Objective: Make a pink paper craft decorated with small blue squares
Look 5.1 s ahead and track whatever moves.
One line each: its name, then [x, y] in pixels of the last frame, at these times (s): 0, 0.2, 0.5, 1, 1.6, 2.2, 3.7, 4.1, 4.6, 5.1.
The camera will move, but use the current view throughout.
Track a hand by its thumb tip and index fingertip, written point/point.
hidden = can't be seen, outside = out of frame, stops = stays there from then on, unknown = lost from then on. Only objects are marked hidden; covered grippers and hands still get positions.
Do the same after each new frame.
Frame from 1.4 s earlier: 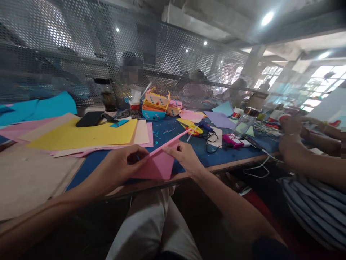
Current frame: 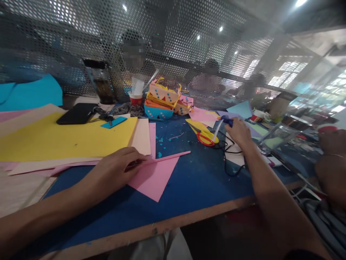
blue hot glue gun: [229, 121] [236, 108] [206, 111] [168, 143] [159, 152] [159, 155] [170, 157] [167, 158] stops
left hand: [141, 164]/[148, 161] [141, 164]/[146, 163] [140, 162]/[141, 163] [143, 163]/[142, 163] [143, 164]/[144, 164] [140, 165]/[143, 165] [138, 161]/[142, 160] stops
right hand: [227, 124]/[231, 120] [229, 114]/[231, 113] [194, 121]/[194, 121] [161, 153]/[162, 152] [162, 161]/[160, 153] [165, 162]/[160, 153] [164, 168]/[165, 163] [163, 168]/[163, 163] [164, 168]/[162, 163] [163, 167]/[168, 168]

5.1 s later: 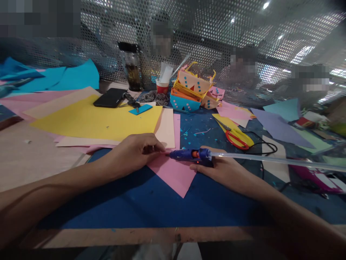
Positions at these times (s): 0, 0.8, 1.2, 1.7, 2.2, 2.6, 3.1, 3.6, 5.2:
blue hot glue gun: [192, 155] [192, 156] [193, 156] [197, 155] [202, 154] [205, 154] [207, 152] [210, 152] [225, 125]
right hand: [190, 165]/[193, 166] [191, 166]/[188, 160] [192, 166]/[189, 160] [195, 165]/[188, 158] [198, 164]/[192, 158] [203, 165]/[194, 157] [207, 166]/[202, 158] [210, 162]/[209, 159] [210, 136]/[209, 137]

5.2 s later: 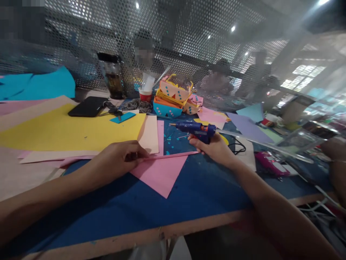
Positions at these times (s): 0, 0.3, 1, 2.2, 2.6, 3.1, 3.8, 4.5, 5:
pink paper triangle with folded edge: [159, 171] [160, 170] [158, 168] [160, 177] stops
blue hot glue gun: [197, 129] [226, 114] [226, 129] [228, 135] stops
left hand: [141, 159]/[147, 158] [140, 157]/[146, 156] [143, 158]/[148, 156] [147, 162]/[153, 160] [142, 163]/[152, 164] [140, 164]/[150, 169] [141, 167]/[146, 172] [143, 164]/[154, 167] [142, 165]/[154, 166]
right hand: [188, 139]/[189, 140] [216, 121]/[220, 118] [225, 133]/[230, 131] [172, 159]/[170, 162] [172, 162]/[172, 164] [175, 164]/[174, 168] [178, 168]/[174, 170] [173, 164]/[165, 166] [172, 164]/[163, 164]

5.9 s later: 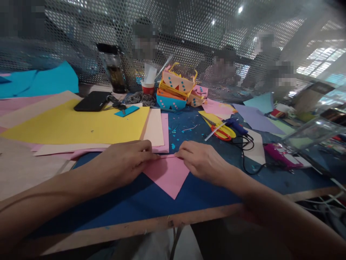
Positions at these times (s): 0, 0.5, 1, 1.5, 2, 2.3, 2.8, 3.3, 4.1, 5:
left hand: [148, 158]/[156, 161] [144, 158]/[153, 160] [138, 161]/[145, 163] [130, 161]/[143, 162] [146, 158]/[152, 160] [149, 157]/[155, 157] [148, 157]/[155, 157] [145, 157]/[154, 158] [144, 157]/[155, 157] [143, 158]/[158, 160]
right hand: [184, 156]/[178, 158] [186, 157]/[183, 159] [193, 158]/[190, 161] [192, 157]/[189, 159] [188, 149]/[182, 151] [169, 153]/[169, 154] [167, 154]/[169, 154] [171, 155]/[169, 154] [184, 156]/[176, 154] [185, 156]/[176, 155]

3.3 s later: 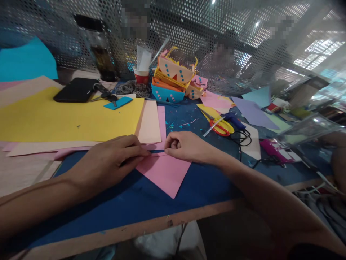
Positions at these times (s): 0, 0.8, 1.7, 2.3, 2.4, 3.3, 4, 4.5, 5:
pink paper triangle with folded edge: [164, 170] [165, 168] [166, 168] [165, 168] [165, 168] [164, 168] [164, 160] [164, 156] [170, 158]
left hand: [141, 155]/[151, 156] [140, 155]/[152, 155] [139, 157]/[155, 157] [132, 155]/[147, 159] [132, 155]/[147, 159] unknown
right hand: [168, 152]/[166, 151] [182, 153]/[174, 151] [183, 153]/[174, 152] [185, 153]/[177, 152] [186, 153]/[177, 152] [187, 151]/[186, 151] [183, 143]/[181, 142] [185, 144]/[185, 144] [191, 175]/[183, 168]

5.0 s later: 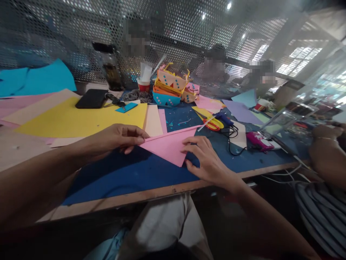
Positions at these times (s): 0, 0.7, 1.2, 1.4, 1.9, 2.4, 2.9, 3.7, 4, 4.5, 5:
pink paper triangle with folded edge: [171, 145] [167, 154] [168, 154] [169, 154] [169, 153] [169, 151] [171, 154] [171, 150] [170, 151] stops
left hand: [146, 141]/[147, 142] [148, 145]/[148, 145] [147, 148]/[155, 150] [152, 154]/[162, 156] [160, 164]/[162, 158] [160, 158]/[160, 159] [160, 159]/[162, 161] [164, 154]/[164, 156] [164, 157]/[163, 158] [160, 159]/[167, 157] [160, 159]/[165, 160]
right hand: [188, 158]/[181, 151] [182, 164]/[177, 165] [179, 165]/[177, 167] [179, 165]/[177, 165] [180, 162]/[175, 159] [177, 162]/[174, 150] [181, 159]/[176, 151] [179, 153]/[181, 156] stops

